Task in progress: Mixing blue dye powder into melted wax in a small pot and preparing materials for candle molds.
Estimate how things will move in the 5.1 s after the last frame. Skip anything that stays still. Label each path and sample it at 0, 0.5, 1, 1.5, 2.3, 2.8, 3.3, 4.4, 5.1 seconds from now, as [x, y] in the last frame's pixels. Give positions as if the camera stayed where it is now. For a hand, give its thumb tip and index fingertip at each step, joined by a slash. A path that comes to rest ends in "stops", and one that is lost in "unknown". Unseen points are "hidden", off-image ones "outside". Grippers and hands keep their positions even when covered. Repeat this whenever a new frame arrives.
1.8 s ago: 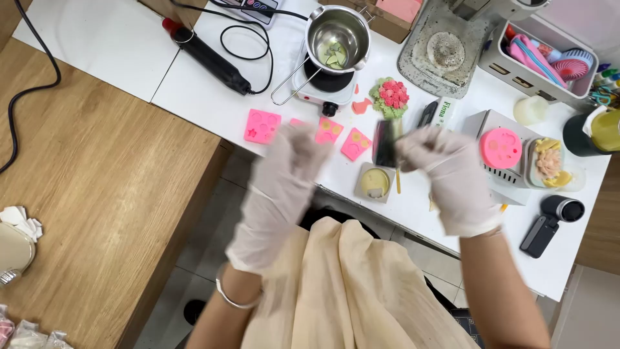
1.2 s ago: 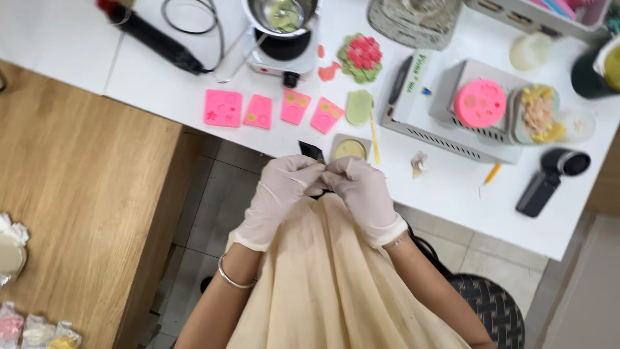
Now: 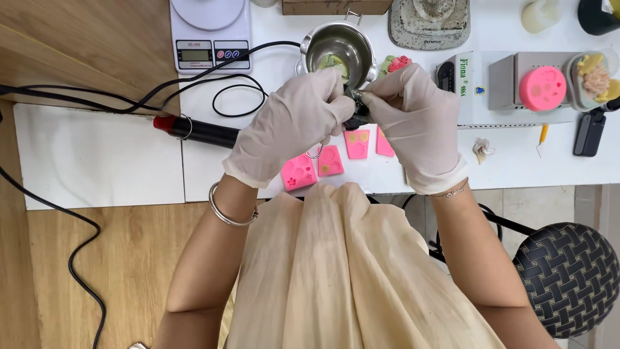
dark blue-green dye powder bag: [356, 109] [345, 93] [348, 93] [364, 110] [361, 109] [361, 111] [350, 101] [362, 89] [370, 87]
left hand: [348, 99]/[335, 110] [332, 92]/[317, 86] [344, 89]/[328, 84] [357, 107]/[335, 113] [363, 91]/[341, 94] [358, 104]/[348, 96] [351, 97]/[326, 72] [340, 138]/[327, 54] [333, 122]/[327, 69]
right hand: [367, 96]/[379, 95] [361, 86]/[373, 77] [371, 79]/[385, 66] [400, 97]/[411, 87] [400, 97]/[411, 82] [405, 91]/[414, 79] [419, 68]/[407, 61] [430, 64]/[428, 71] [431, 74]/[440, 67]

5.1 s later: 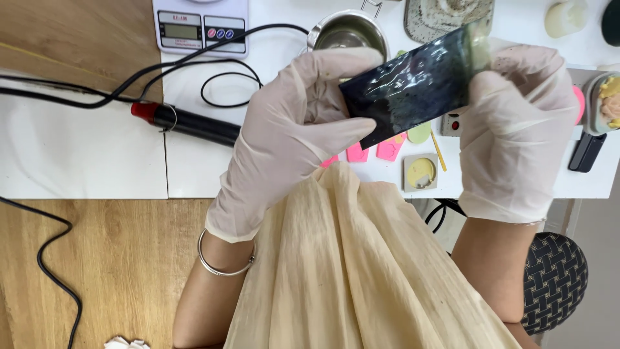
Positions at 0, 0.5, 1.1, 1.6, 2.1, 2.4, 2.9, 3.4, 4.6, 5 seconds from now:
dark blue-green dye powder bag: [415, 87] [450, 133] [605, 174] outside outside outside outside outside outside outside
left hand: [370, 127]/[369, 63] [478, 130]/[486, 66] outside outside outside outside outside [613, 8]/outside outside outside
right hand: [484, 77]/[496, 69] [488, 123]/[525, 83] [617, 163]/outside outside outside outside outside outside [619, 13]/outside outside

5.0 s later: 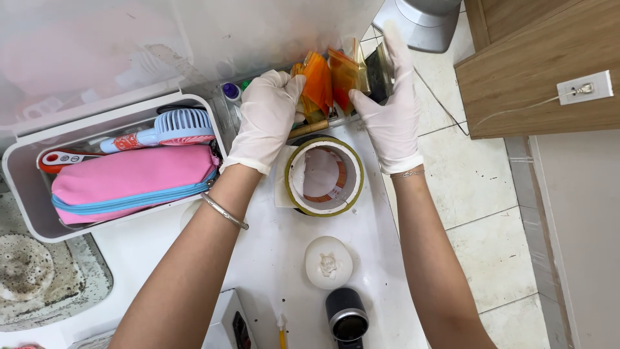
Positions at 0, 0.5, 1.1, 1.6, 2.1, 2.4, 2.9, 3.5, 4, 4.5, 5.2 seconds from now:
yellow-stained outer zip bag: [301, 92] [303, 101] [305, 94] [324, 96] [304, 342] hidden hidden hidden hidden outside outside
small inner zip bag of black powder: hidden hidden hidden [327, 102] outside hidden hidden hidden hidden outside outside
bunch of orange dye packets: [329, 81] [328, 80] [343, 84] outside stops
right hand: [352, 94]/[383, 33] [348, 88]/[365, 44] [357, 85]/[361, 84] [356, 108]/[370, 67] [396, 348]/[396, 268] unknown

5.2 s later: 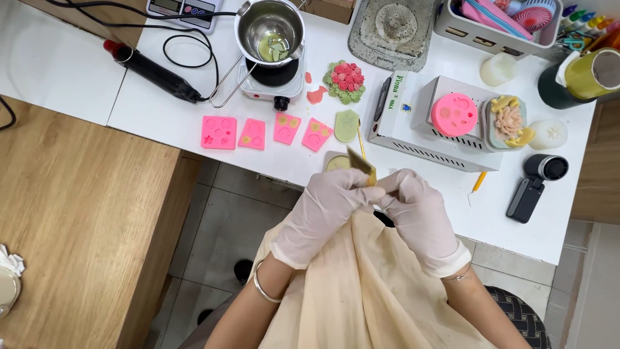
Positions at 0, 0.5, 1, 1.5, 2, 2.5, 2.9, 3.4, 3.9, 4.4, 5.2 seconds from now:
yellow-stained outer zip bag: [363, 167] [382, 171] [393, 174] [376, 161] [397, 162] [412, 174] [410, 150] [355, 141] [249, 102] [238, 122] [176, 39]
small inner zip bag of black powder: [361, 164] [379, 168] [383, 166] [387, 165] [391, 163] [405, 173] [406, 148] [358, 141] [295, 115] [275, 107] [219, 62]
left hand: [379, 191]/[374, 191] [393, 197]/[393, 204] [398, 185]/[385, 190] [381, 173]/[370, 170] [397, 178]/[387, 159] [393, 180]/[389, 142] [392, 150]/[389, 120] [329, 127]/[331, 127] [222, 88]/[223, 83] [226, 101]/[231, 102] [215, 70]/[227, 45]
right hand: [374, 194]/[383, 193] [395, 199]/[398, 200] [410, 181]/[417, 179] [394, 187]/[386, 162] [430, 171]/[429, 169] [433, 175]/[427, 179] [428, 153]/[430, 160] [375, 145]/[372, 148] [308, 117]/[301, 121] [284, 117]/[289, 121] [244, 78]/[245, 79]

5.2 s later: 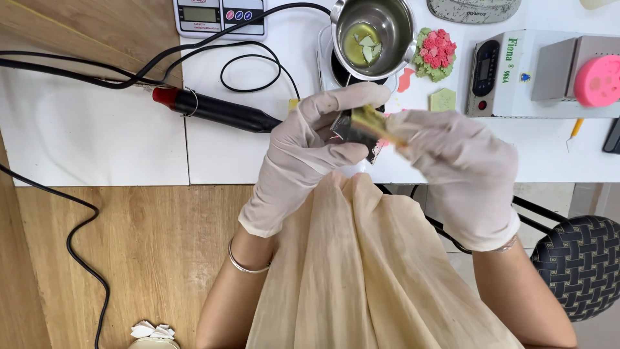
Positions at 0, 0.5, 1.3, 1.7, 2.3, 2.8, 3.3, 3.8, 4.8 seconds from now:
yellow-stained outer zip bag: [294, 105] [294, 105] [294, 105] [294, 105] [294, 105] [294, 105] [294, 105] [295, 111] outside
small inner zip bag of black powder: [362, 130] [389, 110] [392, 99] [398, 102] [391, 97] [364, 124] [387, 123] [460, 167] outside
left hand: [365, 146]/[365, 100] [368, 149]/[364, 76] [338, 130]/[358, 62] [346, 133]/[361, 77] [354, 126]/[361, 70] [377, 99]/[378, 92] [278, 76]/[292, 67] [294, 106]/[282, 105] outside
right hand: [409, 152]/[419, 161] [449, 96]/[446, 106] [471, 86]/[465, 103] [474, 99]/[472, 105] [446, 90]/[433, 101] [395, 99]/[397, 101] [432, 99]/[426, 99] [490, 143]/[481, 144] outside

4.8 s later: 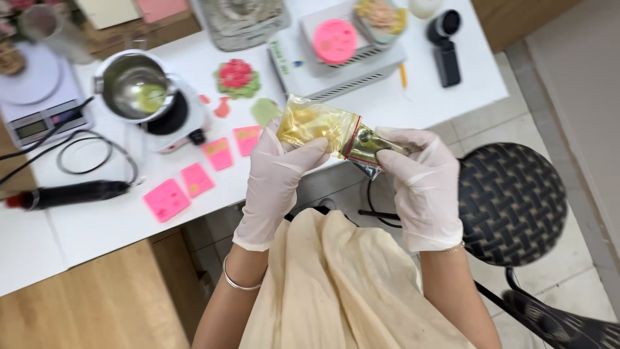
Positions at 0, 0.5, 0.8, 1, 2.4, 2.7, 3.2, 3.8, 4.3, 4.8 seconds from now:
yellow-stained outer zip bag: [318, 127] [425, 119] [432, 99] [426, 88] [434, 4] [428, 13] [426, 17] [421, 9] outside outside
small inner zip bag of black powder: [370, 150] [459, 150] [472, 116] [455, 105] [463, 13] [460, 10] [459, 7] [447, 2] outside outside
left hand: [320, 140]/[307, 115] [438, 127]/[417, 106] [447, 106]/[435, 81] [444, 92]/[436, 66] [453, 24]/[452, 11] [453, 21]/[449, 14] [450, 23]/[445, 17] outside outside outside
right hand: [382, 154]/[391, 133] [464, 141]/[461, 132] [475, 103]/[476, 94] [464, 89]/[463, 86] [461, 13]/[449, 18] [460, 9]/[451, 11] [459, 1]/[454, 3] [445, 13]/[444, 16] [449, 6]/[447, 7] outside

